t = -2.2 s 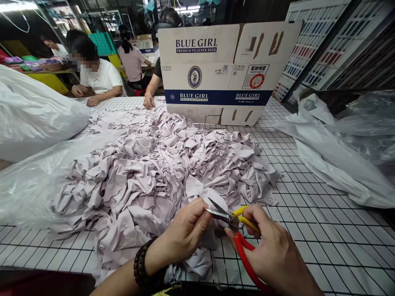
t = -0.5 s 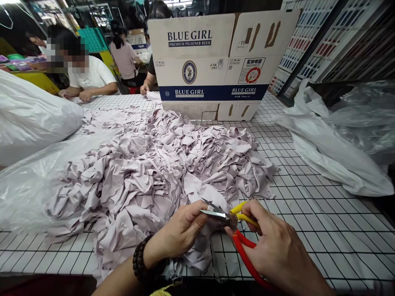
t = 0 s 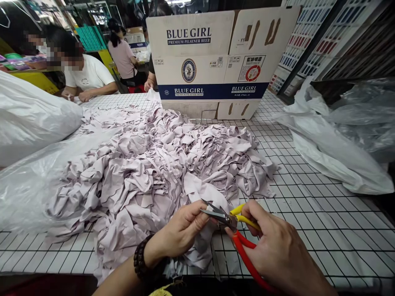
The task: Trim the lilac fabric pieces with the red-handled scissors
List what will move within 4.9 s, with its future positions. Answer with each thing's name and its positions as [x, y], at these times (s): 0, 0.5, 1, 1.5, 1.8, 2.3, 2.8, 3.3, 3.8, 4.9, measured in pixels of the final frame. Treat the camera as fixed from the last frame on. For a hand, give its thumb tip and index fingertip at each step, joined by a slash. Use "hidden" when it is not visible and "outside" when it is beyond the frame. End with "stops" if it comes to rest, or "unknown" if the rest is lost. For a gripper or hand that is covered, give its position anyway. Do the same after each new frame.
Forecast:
red and yellow handled scissors: [236, 227] [237, 228] [237, 229] [250, 219] [229, 219] [250, 198] [237, 200] [227, 202] [251, 204] [223, 194]
lilac fabric piece: [204, 206] [204, 205] [205, 206] [206, 207] [201, 211] [149, 194] hidden hidden hidden hidden
lilac fabric piece: hidden hidden hidden hidden hidden hidden hidden [202, 210] [220, 227] [202, 220]
left hand: [210, 214]/[216, 225] [209, 212]/[217, 226] [210, 215]/[215, 230] [204, 208]/[205, 225] [195, 216]/[190, 202] [156, 146]/[165, 152] [160, 133]/[154, 134] [182, 255]/[180, 229] [181, 227]/[179, 232] [183, 233]/[196, 249]
right hand: [235, 229]/[248, 230] [234, 229]/[250, 232] [233, 230]/[253, 235] [227, 218]/[242, 212] [216, 213]/[226, 213] [235, 197]/[231, 203] unknown

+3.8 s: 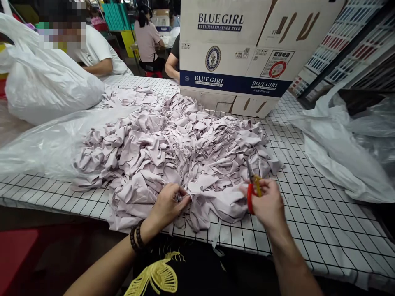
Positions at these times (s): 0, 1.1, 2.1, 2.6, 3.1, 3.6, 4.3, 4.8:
red and yellow handled scissors: [252, 186] [231, 167] [219, 182] [231, 198] [221, 201] [220, 201] [221, 204] [221, 206]
lilac fabric piece: [221, 200] [209, 185] [205, 188] [208, 188] [206, 192] [205, 193] stops
left hand: [186, 195]/[184, 199] [193, 190]/[200, 207] [202, 182]/[203, 191] [200, 179]/[203, 189] [199, 182]/[198, 195] [201, 186]/[200, 196] stops
right hand: [237, 189]/[253, 185] [215, 173]/[226, 161] [202, 182]/[212, 176] [214, 199]/[228, 193] [212, 201]/[226, 196] [214, 200]/[227, 197] [215, 203]/[231, 203] [217, 204]/[232, 205]

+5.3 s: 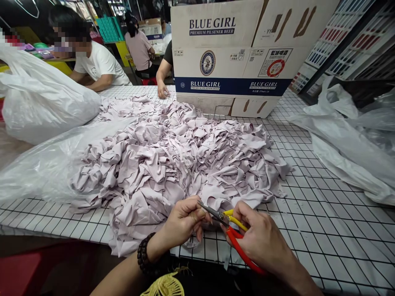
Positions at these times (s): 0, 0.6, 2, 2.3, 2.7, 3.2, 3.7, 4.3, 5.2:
red and yellow handled scissors: [230, 226] [260, 208] [313, 179] [334, 180] [362, 162] [294, 192] [281, 184] [271, 192] [245, 208]
lilac fabric piece: [211, 218] [224, 216] [254, 203] [254, 200] [234, 166] [232, 185] [240, 196] [240, 199] [231, 201]
left hand: [208, 210]/[207, 221] [217, 247]/[226, 244] [239, 241]/[232, 215] [227, 240]/[219, 237] [191, 144]/[181, 156] [241, 130]/[249, 136] [231, 188]/[224, 192] [237, 211]/[234, 220] [226, 201]/[229, 213]
right hand: [226, 226]/[243, 226] [238, 207]/[241, 207] [284, 177]/[291, 184] [301, 177]/[312, 188] [320, 163]/[335, 171] [260, 195]/[263, 174] [261, 177]/[268, 183] [260, 185]/[275, 186] [225, 203]/[243, 194]

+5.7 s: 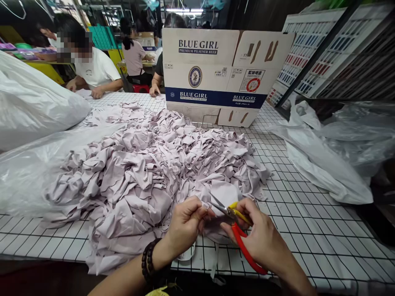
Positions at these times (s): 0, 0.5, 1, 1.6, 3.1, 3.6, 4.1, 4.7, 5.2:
red and yellow handled scissors: [235, 222] [229, 225] [229, 227] [230, 231] [233, 212] hidden hidden [202, 212] [198, 209]
lilac fabric piece: [219, 204] [219, 204] [219, 206] [219, 208] [215, 215] [134, 88] [117, 98] hidden hidden
lilac fabric piece: hidden hidden hidden hidden hidden hidden hidden [184, 231] [189, 222]
left hand: [208, 207]/[211, 220] [206, 209]/[206, 226] [208, 211]/[204, 227] [210, 213]/[209, 226] [211, 228]/[211, 208] [114, 71]/[118, 81] [153, 174]/[149, 161] [164, 241]/[167, 232] [182, 211]/[179, 211]
right hand: [224, 225]/[240, 219] [227, 223]/[238, 221] [228, 225]/[241, 227] [229, 229]/[245, 231] [217, 216]/[224, 211] unknown

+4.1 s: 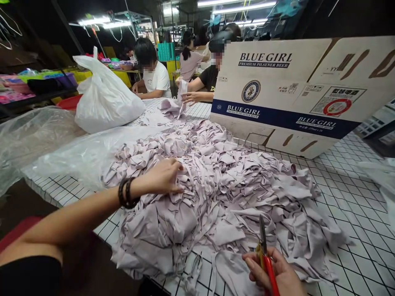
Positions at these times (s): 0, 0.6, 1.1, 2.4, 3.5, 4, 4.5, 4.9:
red and yellow handled scissors: hidden [229, 253] [226, 249] [231, 252] [242, 285] [240, 293] outside outside
lilac fabric piece: hidden [204, 268] [211, 258] [214, 266] [210, 255] [213, 260] [213, 264] [214, 264]
left hand: [185, 189]/[183, 173] [179, 268]/[185, 258] [204, 240]/[200, 237] [210, 268]/[221, 273] [204, 255]/[208, 272] [209, 264]/[204, 284] [212, 268]/[211, 287] [213, 273]/[213, 291]

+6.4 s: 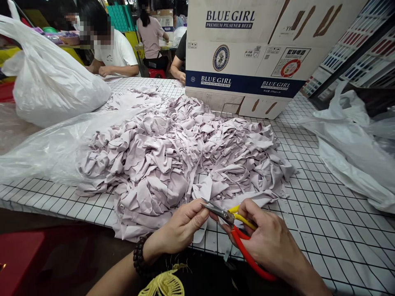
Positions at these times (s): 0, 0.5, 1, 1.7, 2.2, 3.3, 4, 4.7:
red and yellow handled scissors: [234, 225] [237, 228] [224, 179] [345, 141] [253, 209] [271, 231] [240, 210] [251, 223]
lilac fabric piece: [207, 204] [206, 204] [204, 197] [224, 160] [221, 197] [225, 201] [220, 195] [223, 194]
left hand: [209, 211]/[219, 222] [209, 212]/[215, 224] [202, 223]/[204, 239] [155, 131]/[176, 135] [211, 206]/[210, 216] [241, 222]/[241, 227] [222, 209]/[228, 214] [223, 206]/[221, 221]
right hand: [228, 224]/[250, 226] [224, 229]/[244, 225] [214, 174]/[223, 172] [298, 141]/[307, 141] [236, 201]/[246, 204] [242, 224]/[254, 217] [220, 205]/[233, 200] [243, 227]/[261, 222]

